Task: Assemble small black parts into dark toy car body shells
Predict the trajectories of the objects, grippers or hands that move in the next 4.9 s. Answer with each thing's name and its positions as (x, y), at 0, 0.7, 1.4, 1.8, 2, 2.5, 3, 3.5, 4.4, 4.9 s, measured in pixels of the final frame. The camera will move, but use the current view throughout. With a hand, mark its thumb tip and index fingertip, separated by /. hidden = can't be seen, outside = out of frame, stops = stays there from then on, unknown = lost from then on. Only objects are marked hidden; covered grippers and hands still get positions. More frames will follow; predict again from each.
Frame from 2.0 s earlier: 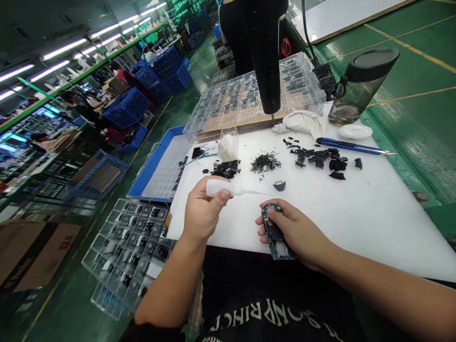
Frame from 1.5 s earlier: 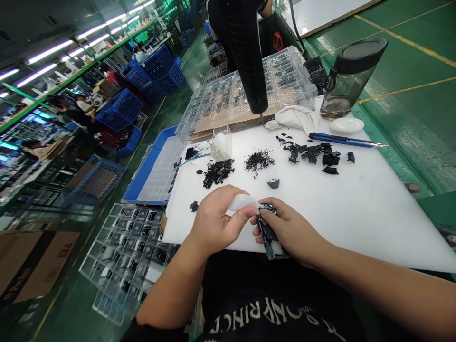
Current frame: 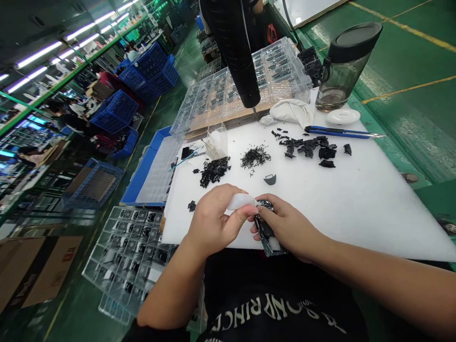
small white glue bottle: (239, 202) (219, 214) (231, 215) (231, 215) (231, 215) (221, 222) (191, 211) (183, 189) (185, 142) (214, 187)
left hand: (256, 209)/(248, 199) (236, 219)/(227, 205) (248, 221)/(239, 207) (249, 222)/(239, 206) (247, 223)/(238, 207) (237, 227)/(230, 209) (201, 214)/(187, 195) (193, 185)/(184, 182) (197, 137)/(197, 139) (238, 179)/(235, 178)

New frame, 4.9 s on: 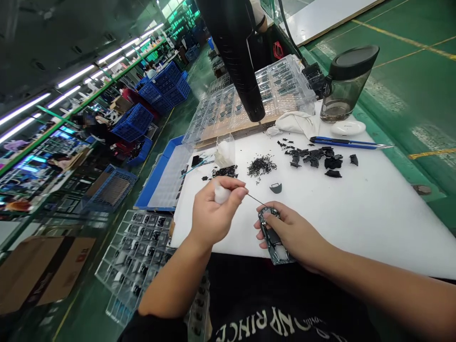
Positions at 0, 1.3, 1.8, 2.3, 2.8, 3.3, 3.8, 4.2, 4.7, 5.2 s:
small white glue bottle: (222, 195) (222, 204) (224, 204) (220, 204) (167, 173) (193, 144) (202, 168) (217, 165) (231, 163) (238, 169)
thin pick stick: (256, 199) (250, 207) (251, 208) (249, 206) hidden hidden hidden hidden hidden hidden
left hand: (244, 188)/(241, 187) (243, 197)/(242, 196) (245, 197)/(244, 195) (243, 197)/(242, 194) (190, 163)/(190, 163) (202, 139)/(203, 141) (207, 165)/(209, 165) (241, 162)/(239, 169) (241, 168)/(233, 158) (242, 209)/(243, 203)

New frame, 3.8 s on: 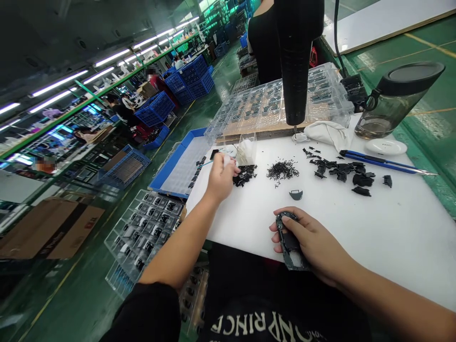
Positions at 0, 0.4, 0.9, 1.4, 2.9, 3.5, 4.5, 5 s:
small white glue bottle: (227, 161) (239, 162) (252, 162) (261, 169) stops
left hand: (230, 160)/(231, 160) (262, 163)/(258, 169) (261, 169)/(254, 157) (256, 209)/(258, 204) (257, 215)/(260, 208) stops
right hand: (281, 213)/(276, 214) (281, 212)/(277, 214) (281, 213)/(277, 213) (283, 214)/(278, 215) (283, 216)/(277, 218) (284, 216)/(277, 217) (290, 212)/(283, 212) (292, 210)/(285, 208)

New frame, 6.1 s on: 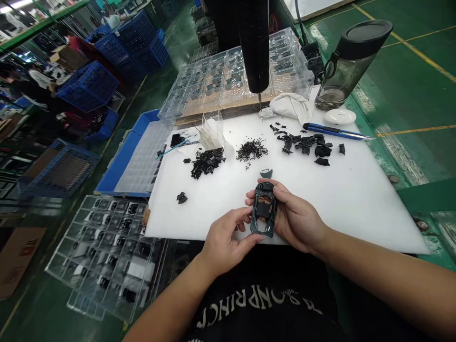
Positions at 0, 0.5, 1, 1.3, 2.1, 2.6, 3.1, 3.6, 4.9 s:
dark toy car body shell: (264, 209) (263, 206) (274, 205) (281, 201) (283, 203) (280, 203) (278, 207) (273, 217) (272, 220)
thin blue brush: (172, 149) (172, 149) (172, 149) (172, 149) (175, 143) (176, 140) (147, 163) (174, 226) hidden
left hand: (259, 236)/(250, 209) (256, 232)/(255, 212) (274, 239)/(260, 209) (163, 166)/(170, 166) (156, 128)/(162, 134) (165, 136)/(170, 132) (122, 171)/(130, 165) (138, 236)/(142, 225) unknown
right hand: (272, 185)/(262, 182) (270, 186)/(261, 185) (265, 190)/(267, 180) (279, 183)/(264, 178) (277, 184)/(262, 180) (280, 180)/(261, 179) (277, 181)/(255, 184) (272, 187)/(247, 197) (270, 187)/(244, 199)

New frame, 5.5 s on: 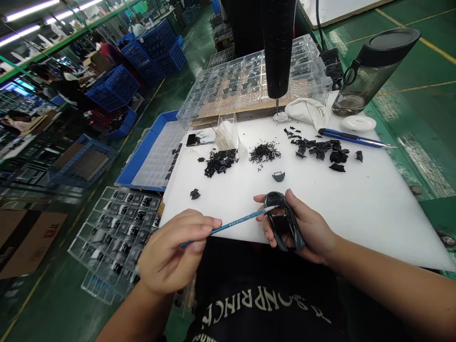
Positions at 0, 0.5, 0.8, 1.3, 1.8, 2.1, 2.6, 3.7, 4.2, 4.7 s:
thin blue brush: hidden hidden (190, 135) (174, 139) (184, 187) (213, 212) (224, 212) (224, 222) (198, 217) (169, 148)

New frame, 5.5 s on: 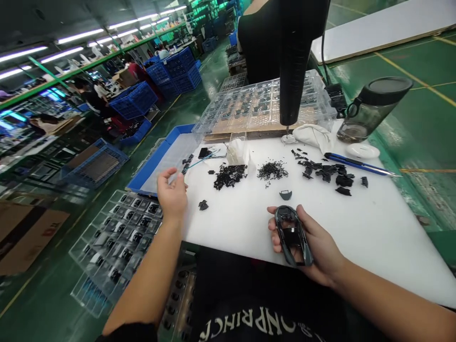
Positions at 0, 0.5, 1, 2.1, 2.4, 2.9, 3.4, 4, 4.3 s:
dark toy car body shell: (293, 236) (294, 243) (296, 239) (290, 239) (290, 240) (293, 243) stops
dark semicircular car panel: (286, 195) (286, 195) hidden (278, 214) (282, 216) (283, 218) stops
left hand: (187, 175)/(181, 171) (277, 196)/(281, 187) (267, 200)/(276, 196) (278, 212)/(278, 209) (285, 215)/(285, 214) (283, 214)/(283, 214) (287, 219)/(293, 219) (288, 215)/(290, 221) (290, 217)/(291, 220)
right hand: (295, 206)/(271, 210) (294, 211)/(270, 215) (297, 206)/(273, 213) (288, 206)/(270, 231) (287, 206)/(272, 229) (289, 207)/(272, 235) (291, 209)/(274, 241) stops

